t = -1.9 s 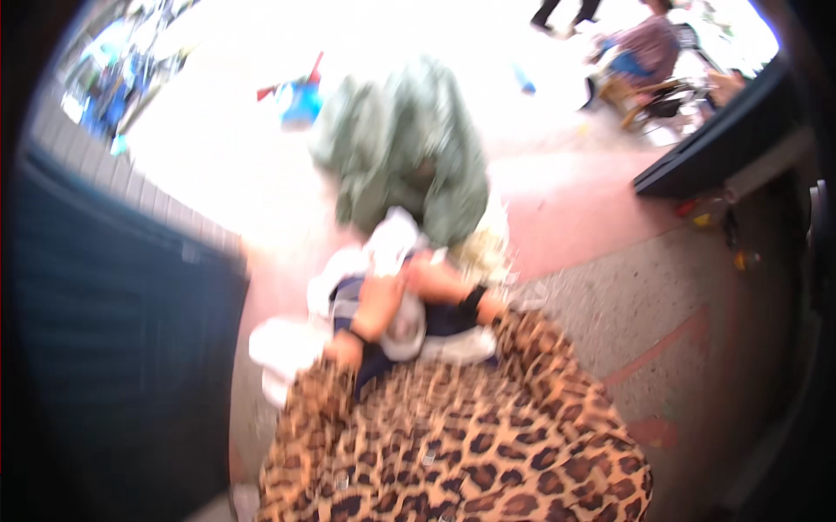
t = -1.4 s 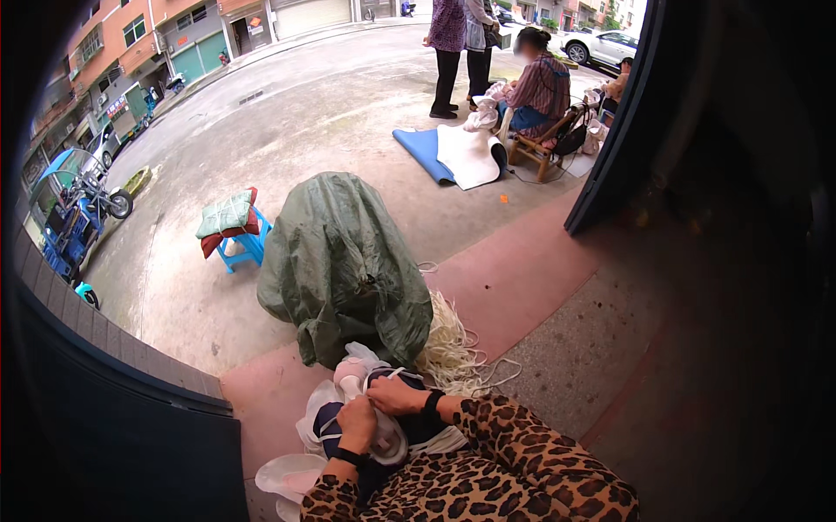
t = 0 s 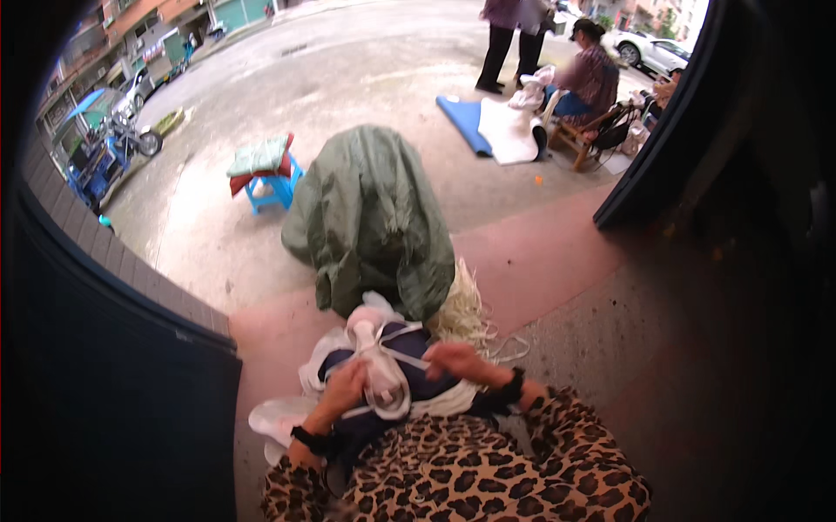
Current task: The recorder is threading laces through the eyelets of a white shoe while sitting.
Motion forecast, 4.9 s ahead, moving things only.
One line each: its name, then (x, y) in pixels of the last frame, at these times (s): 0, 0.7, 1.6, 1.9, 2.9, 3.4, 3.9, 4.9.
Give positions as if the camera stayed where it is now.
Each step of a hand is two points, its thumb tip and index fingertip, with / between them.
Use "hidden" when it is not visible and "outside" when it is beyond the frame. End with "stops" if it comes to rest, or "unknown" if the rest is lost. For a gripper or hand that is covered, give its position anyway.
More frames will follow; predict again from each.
white flat shoelace: (395, 352) (384, 333) (384, 346) (361, 343) (364, 350) (359, 352) (358, 347) (369, 350)
left hand: (362, 371)/(364, 365) (379, 323)/(375, 324) (353, 352)/(354, 356) (351, 347)/(348, 347) (365, 356)/(357, 355) (360, 360)/(358, 356) (359, 358)/(359, 350) (367, 357)/(372, 357)
right hand: (443, 354)/(435, 354) (400, 342)/(402, 345) (421, 337)/(419, 339) (370, 350)/(373, 346) (366, 348)/(373, 353) (363, 359)/(366, 358) (363, 355)/(366, 351) (376, 349)/(366, 349)

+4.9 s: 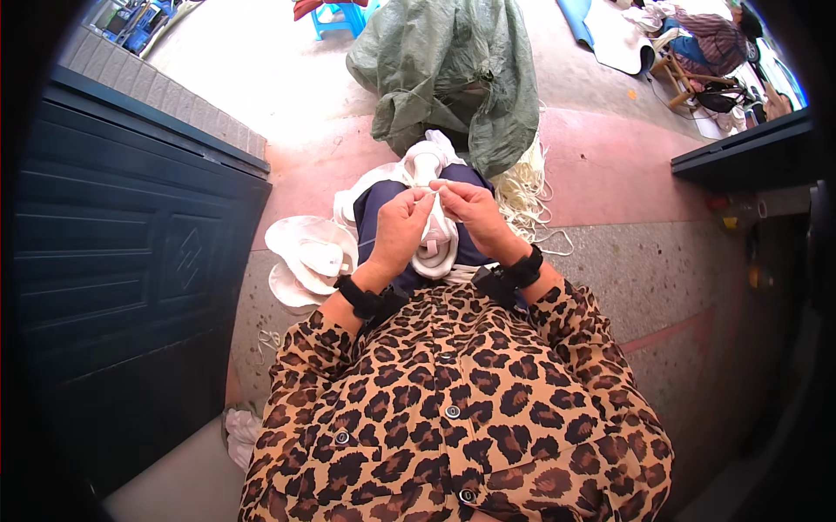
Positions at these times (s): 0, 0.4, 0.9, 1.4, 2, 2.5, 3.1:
white flat shoelace: (434, 191) (434, 192) (435, 183) (751, 135) (758, 137) (712, 147) (633, 158)
left hand: (430, 198)/(434, 201) (432, 201)/(427, 215) (415, 187)/(407, 183) (414, 178)/(413, 175) (431, 174)/(432, 163) (440, 184)/(442, 176) (441, 183)/(444, 175)
right hand: (443, 191)/(430, 189) (437, 200)/(432, 198) (472, 183)/(458, 185) unknown

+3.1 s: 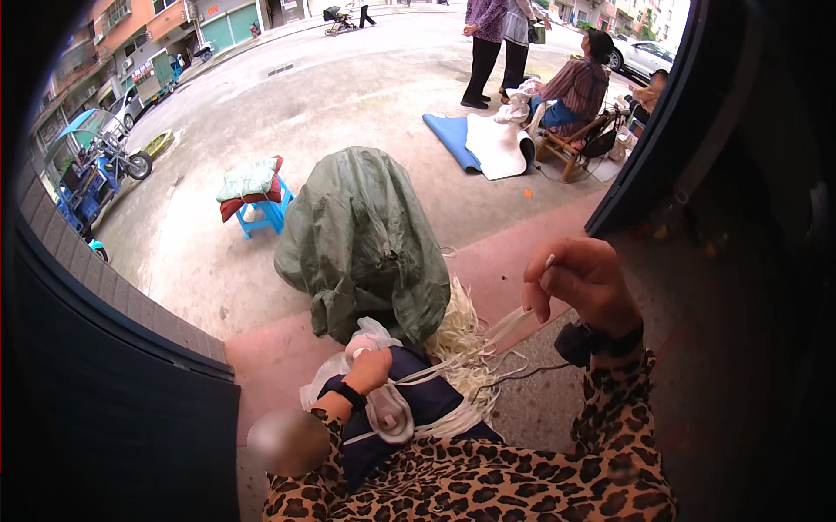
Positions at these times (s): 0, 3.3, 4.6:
white flat shoelace: (464, 352) (516, 356) (489, 363)
left hand: (382, 367)/(383, 360) (381, 375)/(379, 373) (367, 382)/(369, 369)
right hand: (546, 274)/(526, 273) (719, 238)/(711, 231) (699, 242)/(683, 235)

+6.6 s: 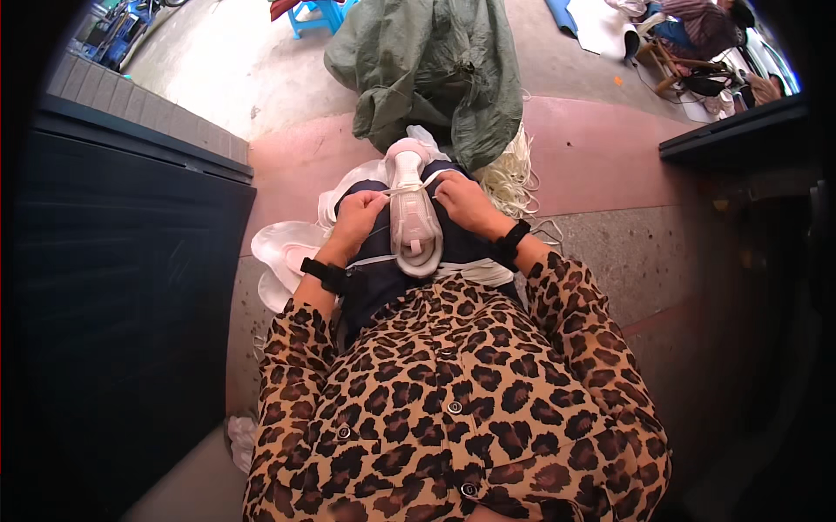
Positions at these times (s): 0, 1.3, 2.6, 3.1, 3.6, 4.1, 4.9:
white flat shoelace: (411, 188) (414, 191) (430, 179) (438, 177) (538, 167) (402, 195) (391, 194)
left hand: (384, 197)/(386, 202) (390, 196)/(385, 201) (418, 185)/(416, 182) (423, 178)/(421, 175) (398, 161)/(400, 155) (383, 184)/(380, 164) (370, 172)/(367, 161)
right hand: (438, 194)/(440, 194) (433, 194)/(439, 198) (434, 198)/(432, 197) (433, 204)/(432, 200) (741, 150)/(728, 136) (408, 209)/(410, 205) (404, 200)/(406, 200)

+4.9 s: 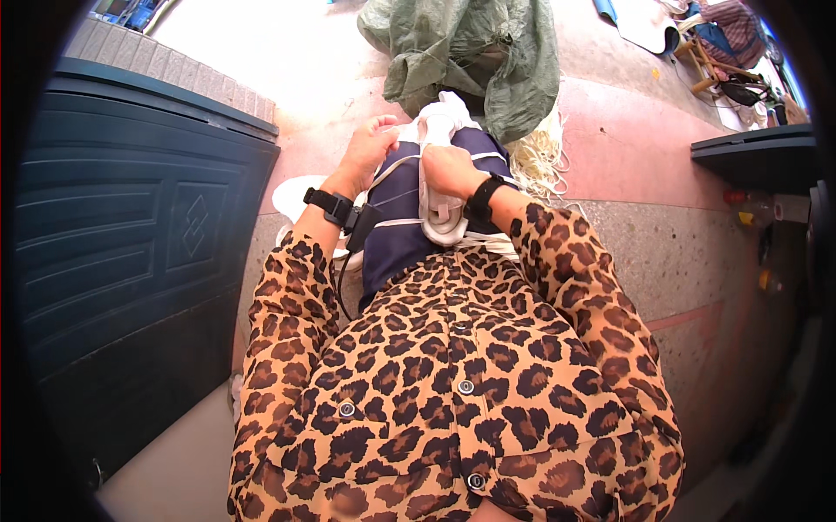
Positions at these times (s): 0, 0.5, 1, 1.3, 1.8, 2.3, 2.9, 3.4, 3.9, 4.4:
white flat shoelace: (421, 155) (451, 148) (504, 137) (444, 159) (440, 161) (438, 161) (437, 168) (437, 162) (448, 160) (453, 153)
left hand: (400, 131)/(399, 120) (419, 136)/(424, 127) (271, 86)/(272, 95) (237, 131)/(245, 140) (409, 173)/(413, 177) (411, 171)/(406, 173) (429, 191)/(417, 183) (420, 183)/(420, 173) (446, 170)/(444, 168) (445, 158)/(442, 154)

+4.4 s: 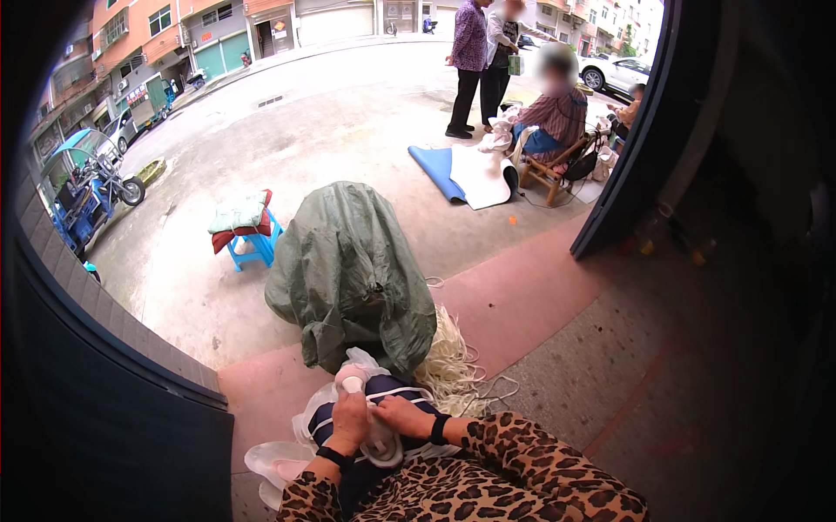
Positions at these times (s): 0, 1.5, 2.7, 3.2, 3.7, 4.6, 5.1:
white flat shoelace: (370, 401) (379, 408) (420, 372) (398, 381) (319, 428) (365, 415) (366, 408)
left hand: (365, 407)/(361, 405) (345, 413)/(345, 397) (342, 410)/(347, 404) (350, 416)/(354, 419) (180, 404)/(188, 401) (361, 421)/(358, 424) (367, 422)/(357, 416)
right hand: (382, 418)/(378, 413) (401, 383)/(403, 388) (543, 275)/(551, 293) (511, 279)/(499, 287) (387, 415)/(391, 411) (384, 418)/(383, 408) (374, 409)/(371, 399)

